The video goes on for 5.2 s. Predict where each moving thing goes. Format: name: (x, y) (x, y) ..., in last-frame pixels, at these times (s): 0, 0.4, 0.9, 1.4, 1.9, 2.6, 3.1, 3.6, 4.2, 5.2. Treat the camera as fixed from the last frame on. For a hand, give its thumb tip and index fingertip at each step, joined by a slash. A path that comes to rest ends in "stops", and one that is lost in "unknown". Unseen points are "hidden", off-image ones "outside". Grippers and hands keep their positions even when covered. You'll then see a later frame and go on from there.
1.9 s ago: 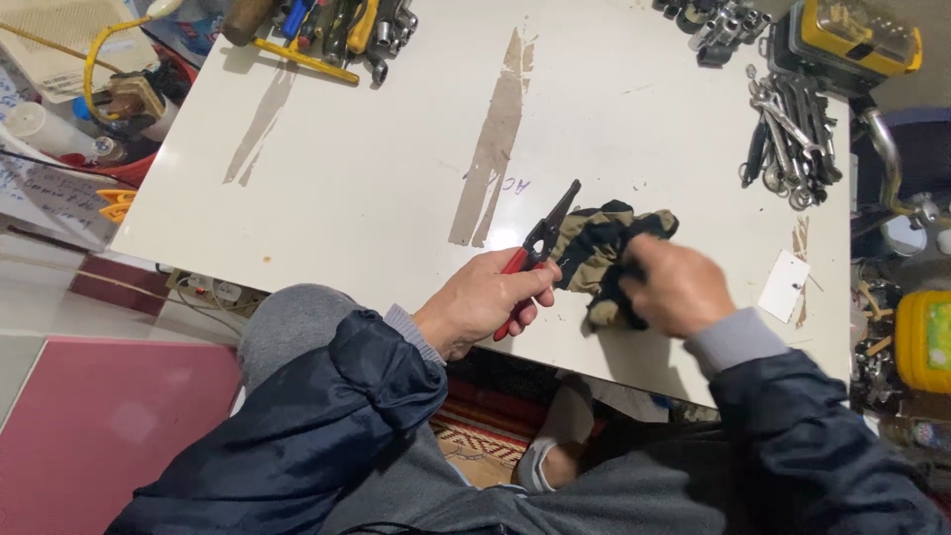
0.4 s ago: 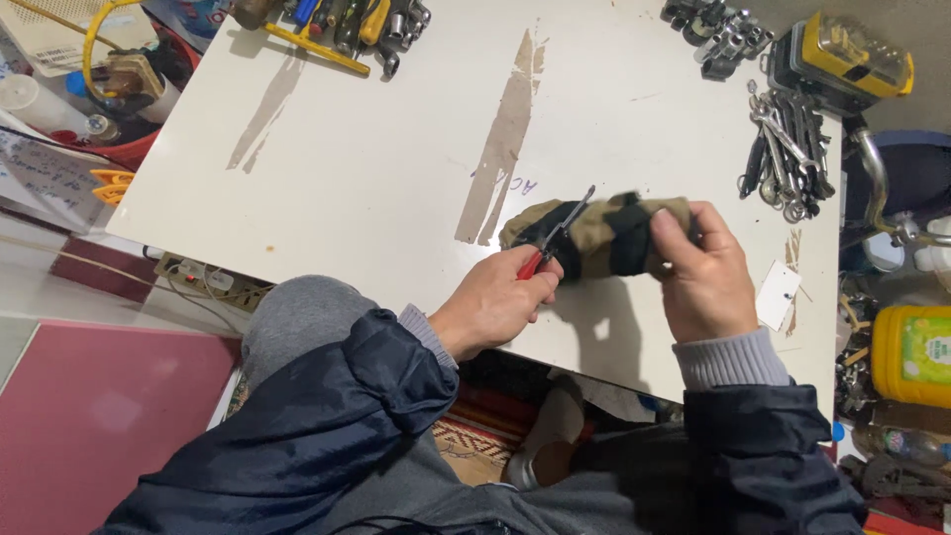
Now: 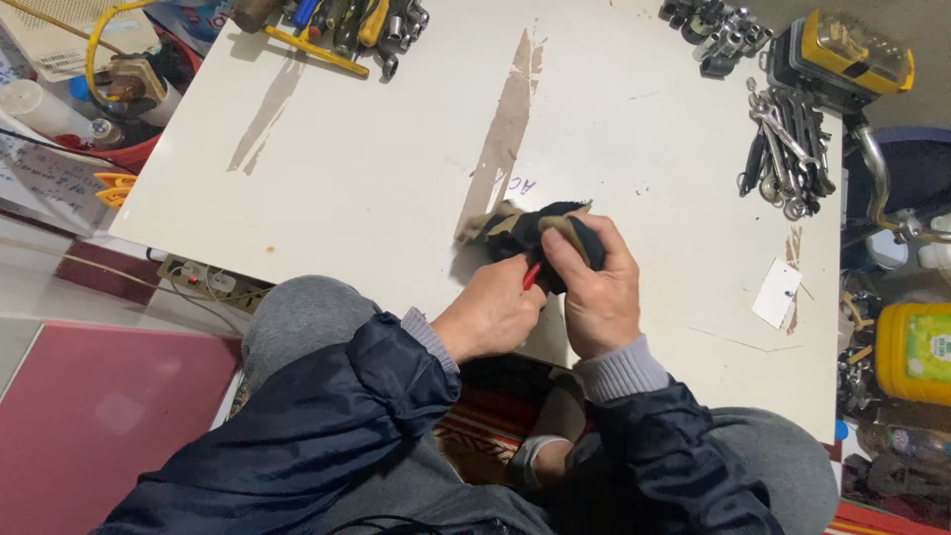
red-handled wire stripper pliers: (533, 272) (553, 267) (544, 272) (553, 268) (554, 276) (547, 289) (564, 281) (575, 281) (548, 277) (555, 289)
camouflage cloth rag: (542, 238) (545, 237) (543, 228) (579, 225) (556, 238) (549, 243) (570, 241) (586, 245) (568, 224) (565, 242)
left hand: (537, 280)/(532, 289) (553, 290)/(546, 297) (537, 289)/(531, 289) (546, 292)/(540, 294) (545, 292)/(540, 290) (527, 301)/(524, 295) (568, 312)/(568, 328) (594, 341)/(555, 280) (555, 287)/(553, 288) (557, 306)/(545, 321)
right hand: (552, 235)/(565, 220) (589, 186)/(596, 193) (569, 213)/(569, 206) (668, 201)/(628, 188) (588, 212)/(587, 218) (569, 226)/(573, 222) (620, 208)/(622, 217) (613, 226)/(631, 217) (602, 235)/(625, 190) (607, 232)/(613, 215)

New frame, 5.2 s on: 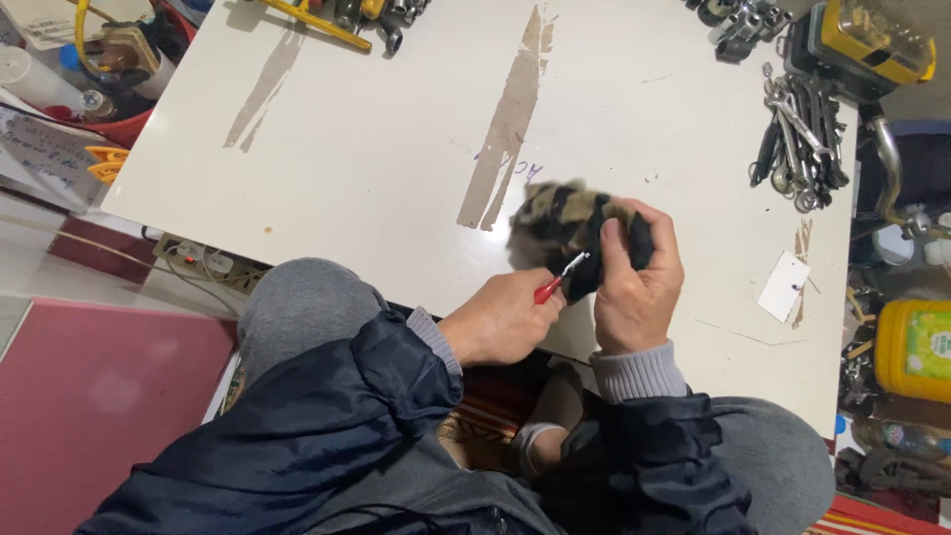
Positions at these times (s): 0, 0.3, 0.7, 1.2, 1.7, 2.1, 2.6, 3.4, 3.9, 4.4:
red-handled wire stripper pliers: (560, 278) (565, 270) (543, 263) (549, 264) (550, 255) (517, 246) (536, 251) (534, 243) (539, 247) (541, 248)
camouflage cloth rag: (574, 229) (611, 224) (571, 265) (577, 262) (589, 270) (553, 257) (566, 258) (570, 253) (571, 256) (574, 266)
left hand: (562, 295)/(550, 310) (559, 294)/(553, 308) (533, 287)/(526, 279) (542, 283)/(536, 287) (559, 298)/(558, 298) (533, 289)/(549, 291) (550, 293)/(554, 298) (548, 286)/(550, 291) (555, 295)/(560, 297) (550, 283)/(548, 295)
right hand: (617, 219)/(624, 202) (680, 203)/(682, 203) (557, 248)/(570, 225) (579, 232)/(596, 227) (576, 248)/(596, 235) (539, 274)/(573, 225) (554, 262)/(573, 234) (556, 253)/(560, 235) (558, 246)/(563, 233) (567, 256)/(567, 243)

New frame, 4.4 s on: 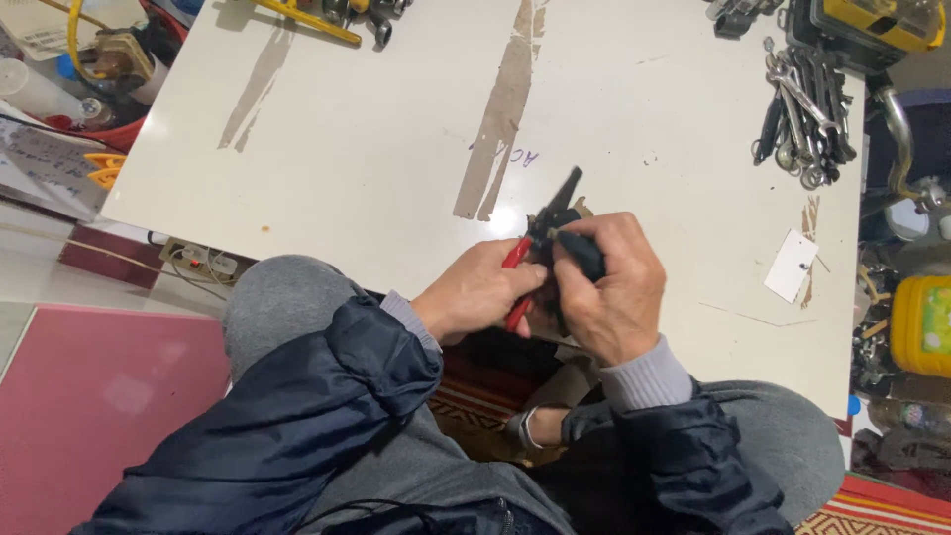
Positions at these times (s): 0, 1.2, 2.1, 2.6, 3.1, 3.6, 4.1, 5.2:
red-handled wire stripper pliers: (538, 236) (538, 230) (540, 227) (547, 235) (556, 239) (557, 239) (556, 230) (560, 238)
camouflage cloth rag: (571, 253) (578, 265) (577, 282) (594, 277) (588, 282) (582, 284) (568, 261) (589, 275)
left hand: (548, 271)/(547, 283) (515, 190)/(558, 257) (517, 197)/(556, 262) (554, 274)/(567, 253) (531, 200)/(550, 294) (546, 198)/(521, 276) (538, 223)/(524, 278) (536, 221)/(533, 268)
right hand: (563, 243)/(563, 229) (511, 299)/(550, 242) (536, 282)/(570, 238) (594, 258)/(604, 241) (576, 275)/(582, 260) (572, 268)/(582, 256) (558, 242)/(562, 229) (568, 259)/(585, 247)

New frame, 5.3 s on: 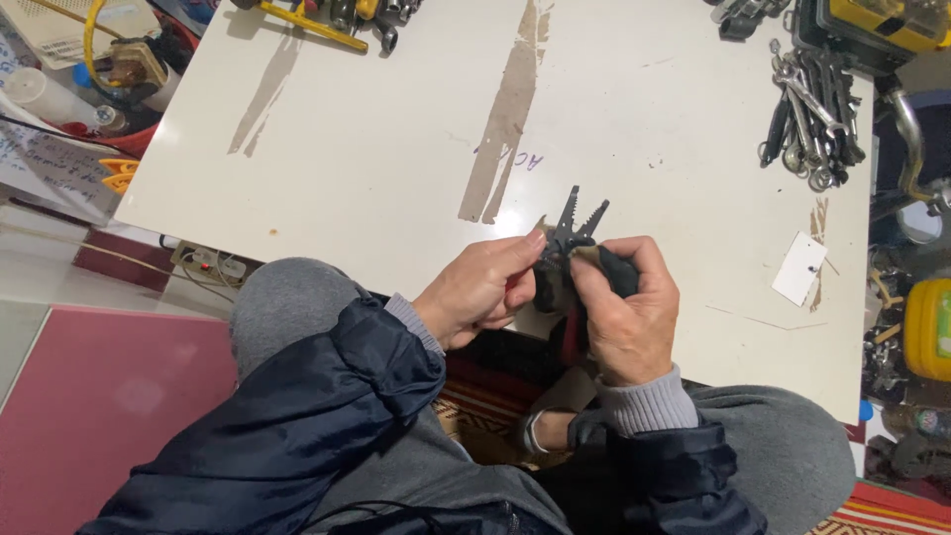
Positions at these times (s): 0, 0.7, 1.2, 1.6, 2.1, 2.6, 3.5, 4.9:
red-handled wire stripper pliers: (563, 245) (565, 247) (563, 245) (571, 247) (564, 246) (550, 342) (563, 312) (562, 249)
camouflage cloth rag: (591, 276) (587, 286) (584, 283) (596, 288) (614, 275) (570, 281) (596, 292) (650, 238)
left hand: (540, 230)/(540, 271) (541, 231)/(549, 268) (540, 232)/(554, 262) (551, 254)/(566, 259) (528, 237)/(546, 263) (543, 266)/(546, 294) (554, 269)/(527, 305) (537, 239)/(537, 264)
right hand: (575, 263)/(595, 255) (588, 272)/(602, 259) (576, 273)/(591, 261) (599, 267)/(614, 256) (623, 250)/(654, 233) (555, 314)/(549, 254) (586, 291)/(583, 267) (716, 212)/(714, 207)

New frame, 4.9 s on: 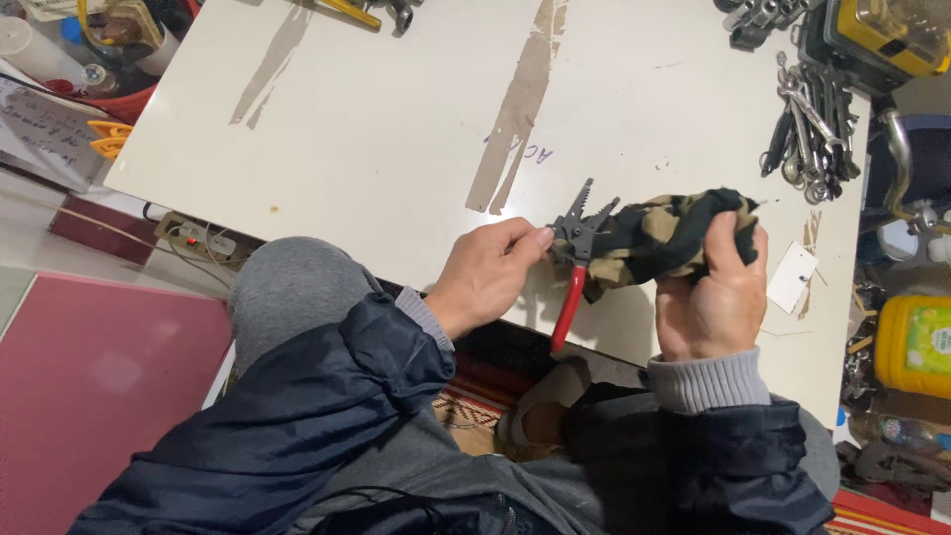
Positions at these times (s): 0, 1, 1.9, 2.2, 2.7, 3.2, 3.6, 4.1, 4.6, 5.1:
red-handled wire stripper pliers: (572, 244) (573, 259) (576, 239) (550, 253) (539, 242) (537, 249) (546, 249) (519, 212) (529, 209) (562, 216)
camouflage cloth rag: (661, 238) (623, 249) (631, 255) (591, 263) (570, 283) (588, 282) (606, 278) (622, 261) (673, 261) (587, 279)
left hand: (548, 232)/(545, 257) (554, 244)/(555, 266) (549, 233)/(557, 262) (549, 239)/(551, 246) (547, 214)/(552, 225) (575, 245)/(557, 264) (573, 270)/(561, 259) (553, 224)/(533, 220) (556, 206)/(544, 221) (599, 217)/(579, 227)
right hand: (729, 216)/(727, 212) (622, 228)/(644, 219) (629, 238)/(632, 233) (571, 261)/(598, 243) (544, 301)/(571, 266) (583, 268)/(599, 256) (602, 270)/(624, 252) (663, 297)/(679, 273) (695, 273)/(707, 240) (570, 276)/(613, 229)

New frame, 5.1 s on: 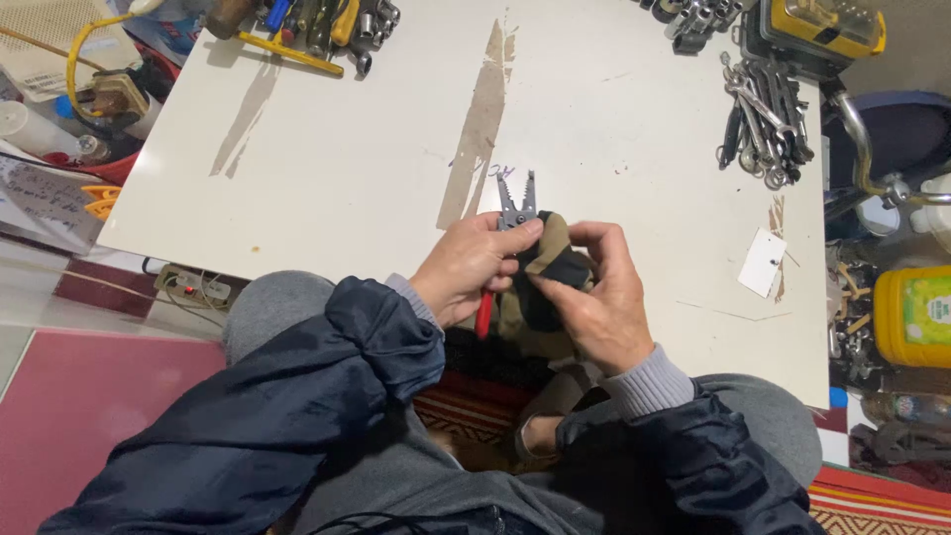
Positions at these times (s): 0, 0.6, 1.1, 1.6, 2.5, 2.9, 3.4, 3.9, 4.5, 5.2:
red-handled wire stripper pliers: (514, 226) (522, 176) (527, 168) (548, 157) (561, 166) (569, 140) (557, 138) (570, 140) (567, 159) (549, 126)
camouflage cloth rag: (547, 282) (594, 231) (557, 235) (584, 264) (584, 255) (593, 237) (580, 218) (587, 219) (584, 219) (580, 222)
left hand: (547, 223)/(532, 234) (547, 163)/(532, 180) (562, 151)/(550, 170) (580, 149)/(559, 173) (592, 159)/(570, 185) (603, 132)/(577, 162) (560, 115)/(551, 152) (568, 122)/(565, 155) (578, 146)/(573, 173) (551, 99)/(549, 131)
right hand: (530, 281)/(565, 233) (577, 216)/(590, 178) (558, 210)/(577, 175) (576, 190)/(572, 206) (573, 204)/(590, 209) (579, 172)/(579, 191) (568, 186)/(582, 190) (601, 141)/(585, 158) (587, 166)/(578, 171) (575, 176)/(579, 176)

